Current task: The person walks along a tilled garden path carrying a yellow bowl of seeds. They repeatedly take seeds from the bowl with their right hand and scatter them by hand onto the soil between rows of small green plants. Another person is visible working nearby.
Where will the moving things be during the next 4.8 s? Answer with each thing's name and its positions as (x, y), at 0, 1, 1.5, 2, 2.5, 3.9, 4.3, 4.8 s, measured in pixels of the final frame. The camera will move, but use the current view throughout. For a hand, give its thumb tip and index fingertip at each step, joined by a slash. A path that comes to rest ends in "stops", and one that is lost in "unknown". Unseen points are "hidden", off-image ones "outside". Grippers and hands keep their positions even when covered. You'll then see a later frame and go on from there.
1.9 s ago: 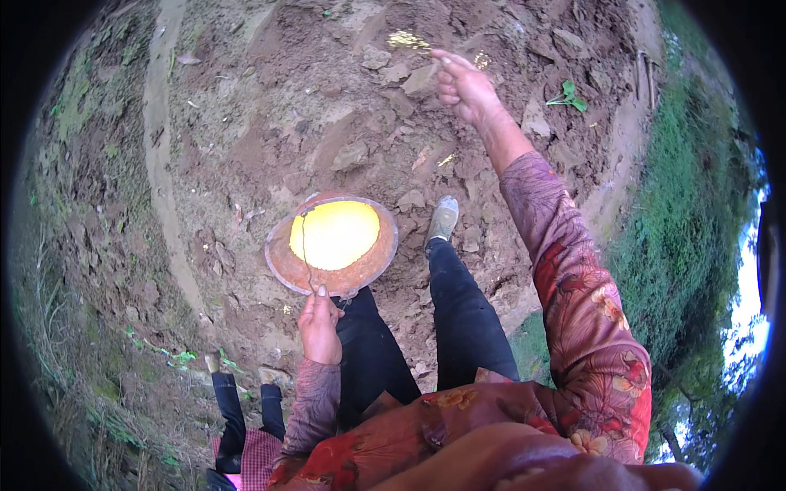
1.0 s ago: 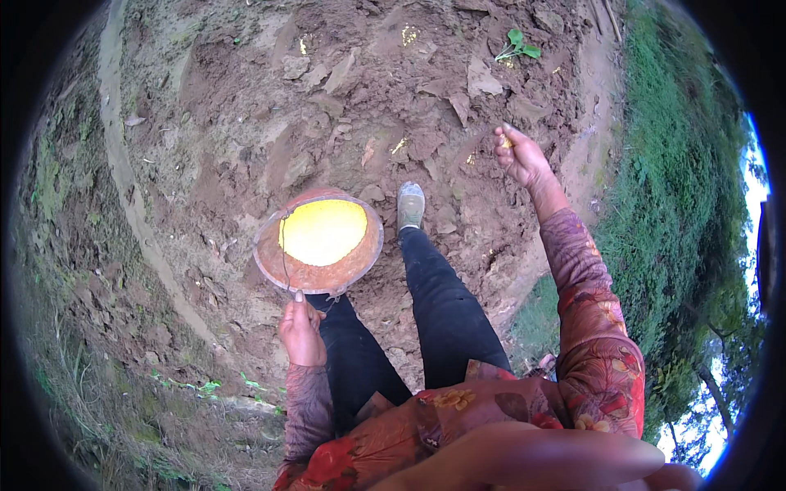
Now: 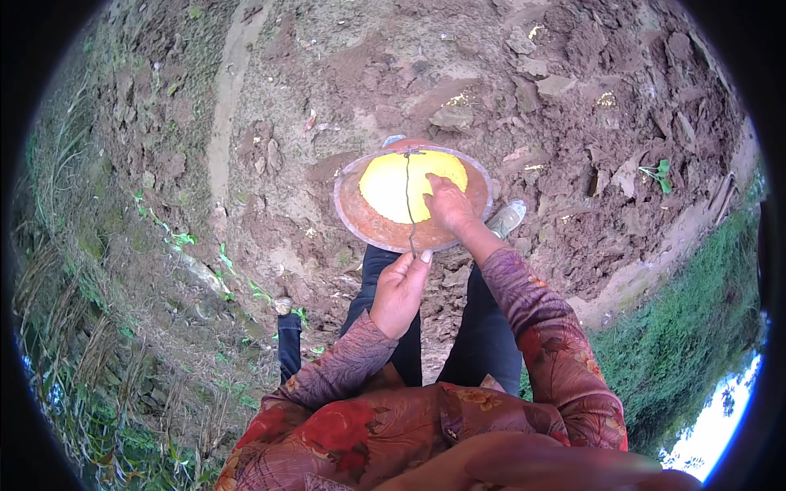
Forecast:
reddish bucket of yellow seeds: (413, 195) (293, 185) (243, 182) (281, 121) (336, 1) hidden hidden hidden
left hand: (427, 253)/(425, 275) (304, 224)/(312, 244) (246, 217)/(259, 226) (274, 164)/(281, 181) (315, 52)/(323, 68) outside unknown
right hand: (426, 197)/(431, 182) (363, 81)/(356, 92) (271, 37)/(269, 47) outside outside outside/(466, 10) unknown

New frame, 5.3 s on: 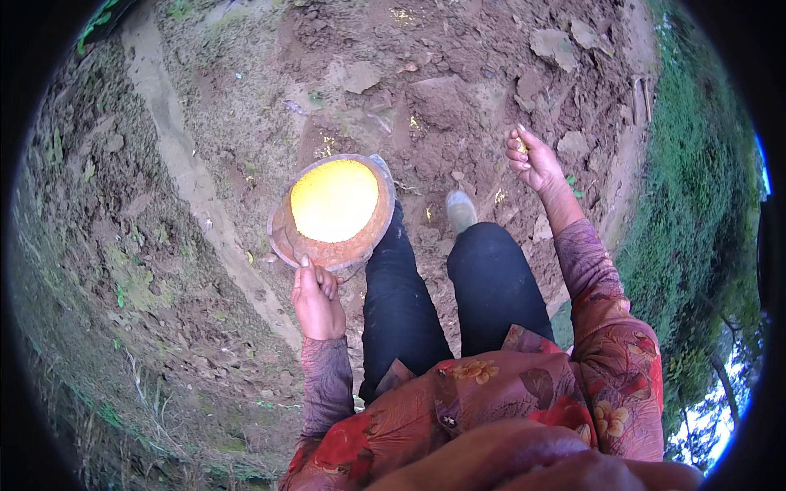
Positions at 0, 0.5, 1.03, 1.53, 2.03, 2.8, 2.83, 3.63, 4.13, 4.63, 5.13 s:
reddish bucket of yellow seeds: (333, 214) (411, 96) (554, 53) (609, 57) (566, 36) (324, 42) (315, 48) (225, 117) (220, 95) (245, 45) outside
left hand: (303, 259)/(316, 281) (368, 132)/(379, 160) (534, 46)/(540, 66) (612, 73)/(616, 90) (575, 59)/(582, 77) (340, 67)/(358, 86) (328, 76)/(346, 94) (236, 145)/(251, 144) (225, 131)/(237, 138) (255, 65)/(277, 69) outside
right hand: (521, 126)/(515, 131) (566, 145)/(560, 145) (628, 143)/(622, 140) (546, 87)/(538, 80) (517, 71)/(516, 83) outside/(397, 1) outside/(381, 1) outside/(220, 2) outside outside (349, 63)/(362, 61)

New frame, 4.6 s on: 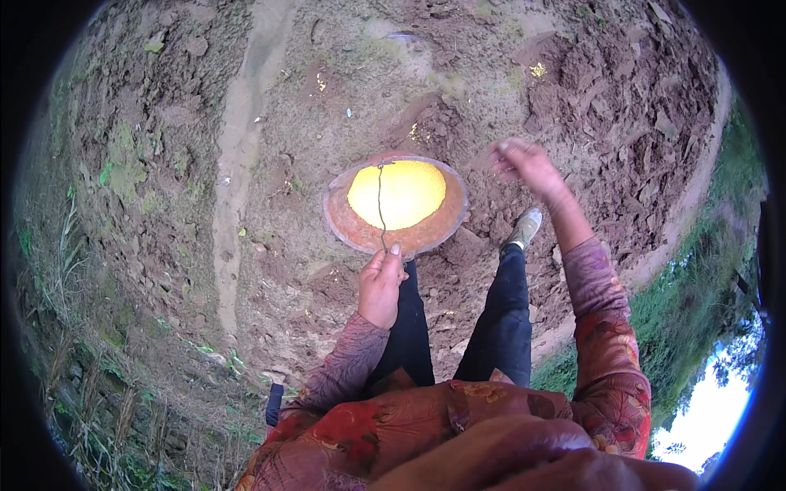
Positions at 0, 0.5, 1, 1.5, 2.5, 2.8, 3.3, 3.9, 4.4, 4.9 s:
reddish bucket of yellow seeds: (395, 204) (462, 220) (559, 188) (606, 117) (486, 43) (499, 30) (508, 21) (522, 23) (542, 33) (552, 46)
left hand: (393, 246)/(402, 263) (476, 276)/(472, 299) (564, 226)/(562, 244) (615, 147)/(611, 163) (598, 77)/(593, 80) (594, 70)/(583, 83) (586, 63)/(572, 76) (565, 66)/(555, 78) (534, 51)/(535, 63) (531, 48)/(530, 64)
right hand: (504, 148)/(495, 149) (435, 217)/(443, 215) (522, 199)/(516, 213) (635, 101)/(629, 106) outside outside outside outside (611, 75)/(605, 72) (636, 113)/(632, 109)

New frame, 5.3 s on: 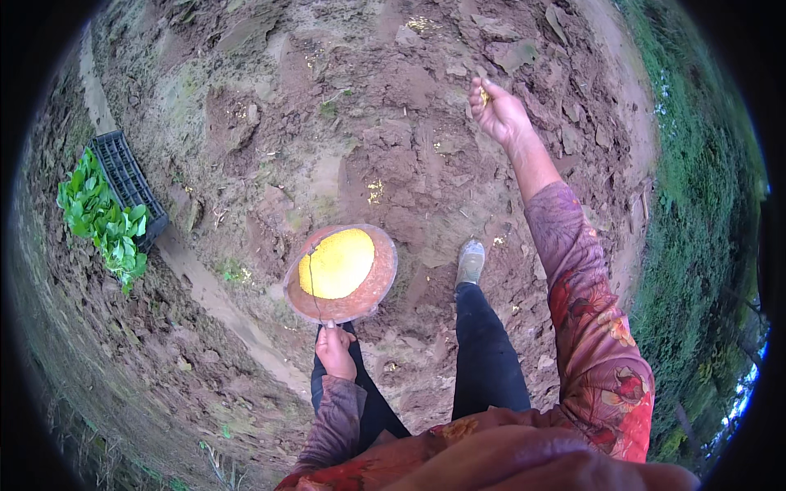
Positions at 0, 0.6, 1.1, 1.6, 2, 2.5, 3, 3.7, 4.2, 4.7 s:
reddish bucket of yellow seeds: (340, 273) (398, 277) (557, 269) (621, 257) (628, 203) (633, 157) (636, 165) (626, 162) (641, 142) (602, 54)
left hand: (328, 322)/(338, 339) (387, 315)/(390, 339) (543, 313)/(538, 338) (616, 274)/(613, 298) (626, 207)/(626, 229) (638, 156)/(640, 173) (637, 173)/(641, 190) (634, 190)/(637, 209) (650, 162)/(645, 176) (616, 73)/(621, 88)
right hand: (484, 85)/(473, 84) (456, 255)/(446, 249) (466, 255)/(467, 257) (591, 257)/(586, 267) (620, 246)/(616, 245) (642, 226)/(639, 224) (652, 186)/(650, 187) (635, 124)/(628, 119) (645, 145)/(644, 147) (590, 29)/(584, 30)

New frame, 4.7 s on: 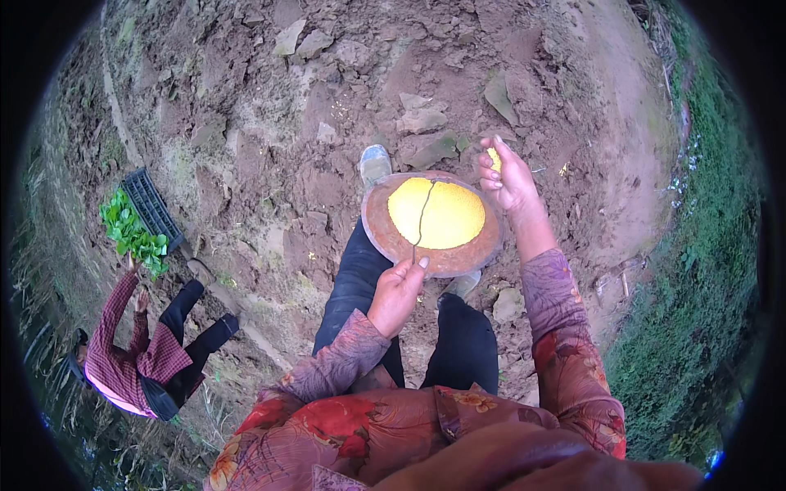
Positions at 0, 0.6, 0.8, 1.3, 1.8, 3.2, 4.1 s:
reddish bucket of yellow seeds: (432, 223) (252, 100) (251, 65) outside outside (204, 8) (181, 63)
left hand: (424, 260)/(428, 276) (236, 142)/(240, 166) (225, 100)/(228, 120) outside outside (197, 15)/(211, 14) (178, 53)/(184, 50)
right hand: (495, 143)/(484, 146) (544, 76)/(535, 78) (562, 60)/(551, 59) outside outside outside (145, 74)/(147, 80)

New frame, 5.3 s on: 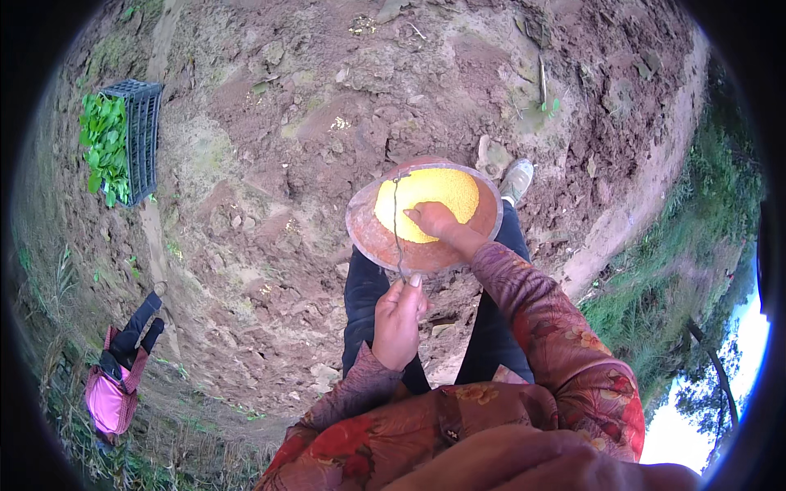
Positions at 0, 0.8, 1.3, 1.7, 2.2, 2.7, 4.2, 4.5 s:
reddish bucket of yellow seeds: (424, 216) (450, 204) (458, 192) (493, 174) (561, 173) (596, 173) (627, 94) (565, 28)
left hand: (413, 276)/(416, 304) (445, 256)/(443, 285) (435, 240)/(436, 270) (472, 224)/(472, 249) (546, 208)/(546, 235) (586, 201)/(585, 224) (632, 129)/(632, 149) (562, 47)/(566, 69)
right hand: (411, 218)/(418, 215) (488, 155)/(480, 167) (538, 133)/(531, 135) (550, 140)/(544, 137) (600, 181)/(596, 177) (621, 206)/(620, 202) (596, 112)/(592, 121) (680, 109)/(673, 99)

